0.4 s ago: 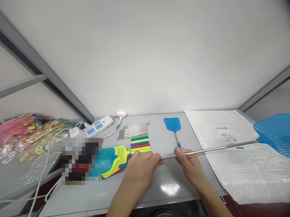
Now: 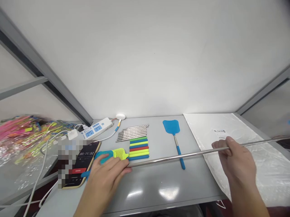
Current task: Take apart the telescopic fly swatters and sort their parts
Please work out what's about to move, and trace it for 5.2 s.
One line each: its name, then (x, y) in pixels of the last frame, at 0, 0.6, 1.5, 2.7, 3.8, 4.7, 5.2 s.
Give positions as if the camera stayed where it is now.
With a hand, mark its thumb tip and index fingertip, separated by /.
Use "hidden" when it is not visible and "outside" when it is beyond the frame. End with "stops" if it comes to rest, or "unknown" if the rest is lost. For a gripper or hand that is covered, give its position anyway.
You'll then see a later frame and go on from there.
blue telescopic fly swatter: (204, 153) (201, 160) (184, 162) (161, 150) (186, 152) (184, 152) (182, 150)
left hand: (128, 167)/(128, 166) (134, 165)/(136, 166) (129, 165)/(142, 167) (98, 146)/(104, 155) (138, 154)/(144, 155) (102, 152)/(101, 156) (132, 151)/(135, 151)
right hand: (225, 137)/(234, 156) (180, 152)/(185, 169) (157, 156)/(164, 171) (225, 141)/(224, 156) (194, 144)/(182, 145) (221, 131)/(207, 126) (204, 130)/(190, 126)

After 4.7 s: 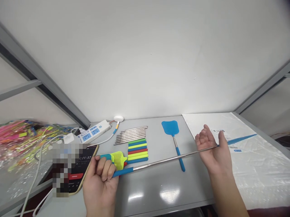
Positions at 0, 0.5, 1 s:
blue telescopic fly swatter: (184, 156) (181, 153) (177, 145)
left hand: (98, 157)/(97, 161) (130, 156)/(133, 155) (132, 168)/(133, 178)
right hand: (220, 132)/(206, 127) (203, 132)/(188, 128) (210, 135)/(193, 127)

